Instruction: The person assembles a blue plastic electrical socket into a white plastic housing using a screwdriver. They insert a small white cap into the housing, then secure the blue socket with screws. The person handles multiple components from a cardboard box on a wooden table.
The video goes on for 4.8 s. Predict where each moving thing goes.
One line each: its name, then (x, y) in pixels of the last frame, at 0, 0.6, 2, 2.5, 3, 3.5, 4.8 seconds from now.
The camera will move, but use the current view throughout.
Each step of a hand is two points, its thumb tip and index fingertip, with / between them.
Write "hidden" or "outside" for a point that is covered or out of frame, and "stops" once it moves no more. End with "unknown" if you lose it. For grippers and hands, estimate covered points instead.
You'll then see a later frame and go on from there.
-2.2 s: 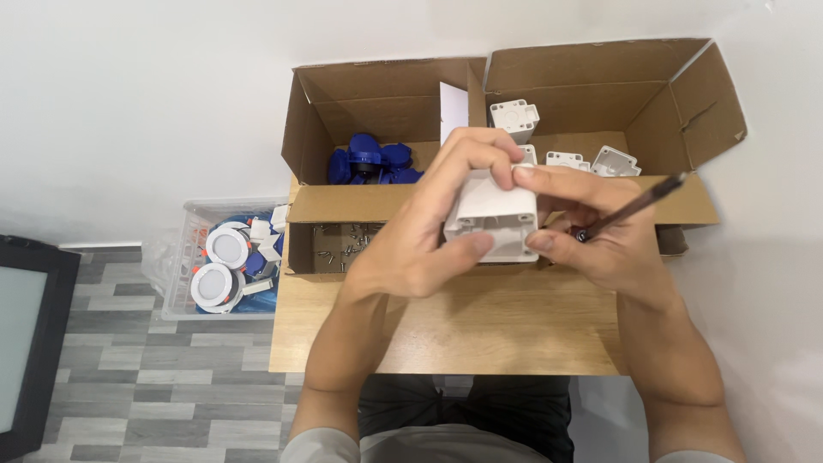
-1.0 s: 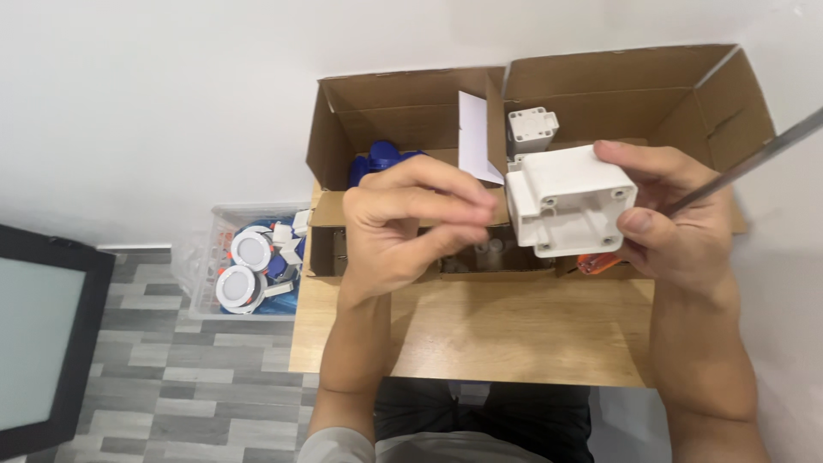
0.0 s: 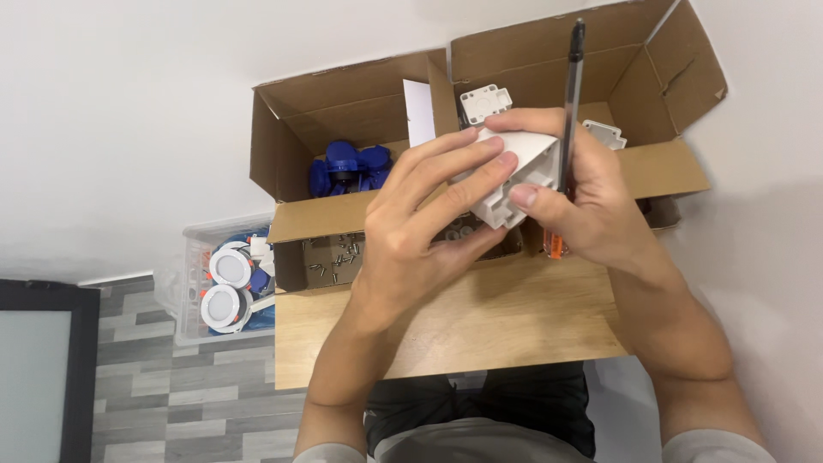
white plastic housing: (517, 177) (516, 182) (512, 179) (514, 180) (513, 179) (517, 182) (525, 195)
orange-handled screwdriver: (566, 174) (563, 184) (555, 185) (554, 183) (555, 186) (560, 189) (572, 191)
left hand: (517, 200)/(508, 160) (512, 197)/(515, 167) (514, 208)/(513, 168) (514, 203)/(514, 165) (514, 207)/(514, 165) (518, 210)/(515, 167) (524, 226)/(519, 175)
right hand: (512, 187)/(495, 125) (509, 186)/(490, 139) (505, 185)/(490, 137) (508, 179)/(488, 138) (507, 180)/(490, 140) (510, 184)/(492, 138) (504, 197)/(486, 147)

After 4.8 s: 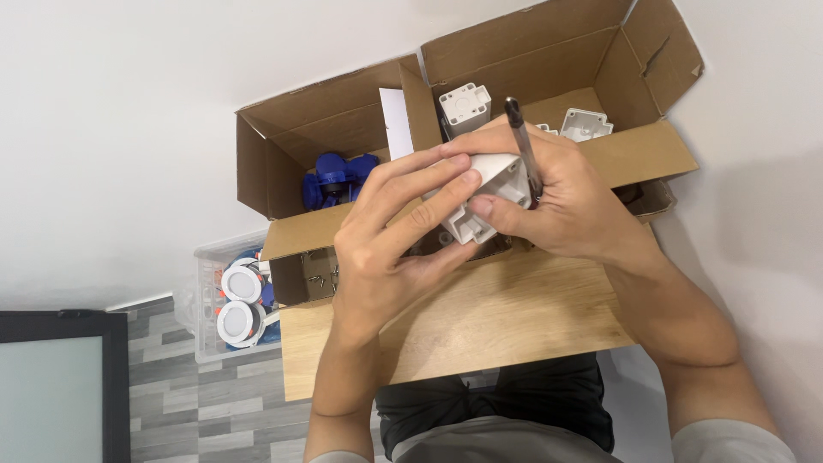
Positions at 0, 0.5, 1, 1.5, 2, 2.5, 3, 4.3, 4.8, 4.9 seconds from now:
left hand: (488, 228)/(475, 177) (478, 234)/(453, 177) (483, 237)/(453, 182) (484, 228)/(459, 188) (479, 227)/(457, 185) (478, 224)/(456, 181) (479, 224)/(455, 180) (478, 218)/(459, 178) stops
right hand: (468, 200)/(448, 151) (481, 236)/(444, 145) (481, 237)/(450, 150) (478, 231)/(448, 155) (478, 233)/(445, 155) (469, 234)/(443, 152) (472, 230)/(443, 151) (472, 233)/(443, 148) (475, 236)/(440, 139) (477, 241)/(438, 146)

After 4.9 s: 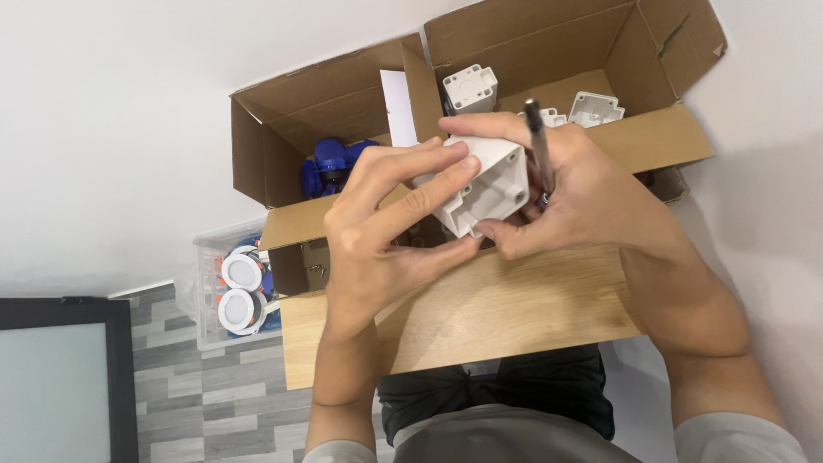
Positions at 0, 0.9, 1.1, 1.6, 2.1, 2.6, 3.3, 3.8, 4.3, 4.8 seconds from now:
white plastic housing: (480, 185) (473, 200) (473, 202) (470, 204) (470, 205) (464, 239) (456, 248) stops
orange-handled screwdriver: (547, 184) (544, 190) (545, 189) (544, 184) (559, 187) (537, 208) (518, 211) (521, 206) (528, 204) (527, 203)
left hand: (490, 220)/(469, 166) (482, 220)/(473, 173) (481, 219)/(472, 175) (476, 224)/(468, 177) (452, 236)/(468, 160) (436, 229)/(501, 195) (444, 219)/(503, 214) stops
right hand: (484, 232)/(444, 131) (480, 245)/(440, 153) (482, 243)/(443, 154) (474, 249)/(437, 152) (481, 216)/(450, 119) (466, 237)/(434, 141) (454, 234)/(441, 224) (452, 236)/(448, 228) (462, 232)/(471, 234) (455, 238)/(461, 237)

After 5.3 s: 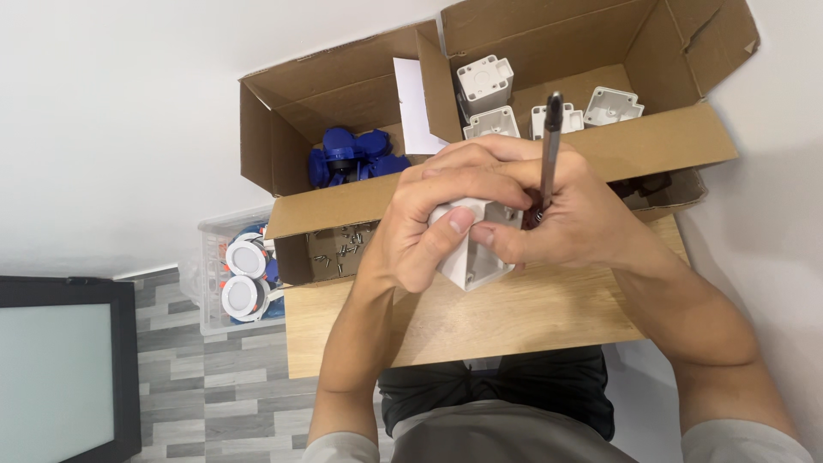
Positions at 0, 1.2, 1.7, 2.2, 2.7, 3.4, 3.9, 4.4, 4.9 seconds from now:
white plastic housing: (475, 240) (479, 236) (479, 237) (474, 240) (475, 243) (477, 242) (474, 240) (435, 241) (492, 251)
orange-handled screwdriver: (545, 194) (508, 204) (510, 210) (508, 210) (511, 215) (515, 218) (517, 213) (697, 149) (737, 162)
left hand: (469, 210)/(521, 207) (452, 206)/(505, 194) (456, 211)/(505, 198) (454, 213)/(506, 198) (457, 214)/(509, 202) (456, 211)/(510, 196) (456, 210)/(504, 192) (403, 192)/(471, 184) (435, 250)/(481, 173)
right hand: (468, 231)/(465, 219) (467, 221)/(428, 190) (468, 225)/(440, 207) (469, 228)/(435, 208) (465, 238)/(412, 193) (464, 239)/(418, 194) (465, 233)/(414, 200) (627, 154)/(601, 146) (643, 163)/(652, 149)

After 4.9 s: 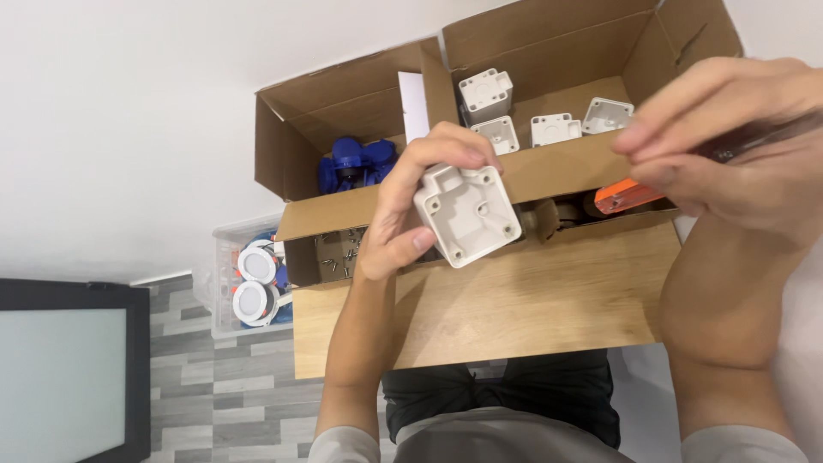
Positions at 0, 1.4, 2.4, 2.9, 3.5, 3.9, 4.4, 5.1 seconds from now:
white plastic housing: (468, 213) (591, 105) (420, 217) (420, 217) (420, 217) (420, 217) (420, 217) hidden
orange-handled screwdriver: (720, 157) outside (635, 279) (621, 318) (562, 324) (538, 331) (529, 305) (520, 288)
blue socket in white housing: hidden hidden hidden hidden hidden (297, 314) (291, 313) (291, 352)
left hand: (431, 235)/(475, 165) (554, 141)/(539, 125) (286, 228)/(281, 221) (381, 223)/(363, 203) (335, 284)/(314, 267) (313, 310)/(298, 301) (312, 316)/(283, 310) (305, 362)/(285, 335)
right hand: (633, 160)/(641, 146) (771, 72)/(758, 86) (632, 288)/(613, 280) (609, 309)/(587, 302) (549, 326)/(527, 318) (520, 335)/(504, 332) (509, 311)/(491, 305) (497, 295)/(491, 288)

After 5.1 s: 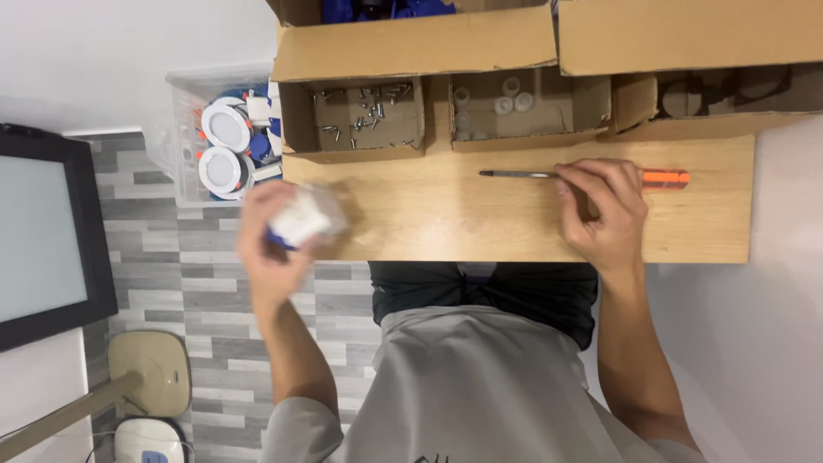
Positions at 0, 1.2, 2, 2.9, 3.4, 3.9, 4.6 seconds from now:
blue socket in white housing: (304, 219) (482, 212) (488, 219) (485, 212) (488, 220) (483, 213) (482, 213)
small white cap: hidden hidden hidden hidden hidden (459, 161) (452, 134)
left hand: (321, 232)/(296, 198) (506, 218)/(504, 202) (505, 221)/(523, 211) (515, 237)/(519, 202) (503, 224)/(506, 213) (454, 161)/(479, 146) (457, 149)/(456, 113)
right hand: (559, 181)/(556, 170) (484, 233)/(498, 179) (487, 231)/(504, 182) (489, 232)/(500, 193) (482, 236)/(496, 186) stops

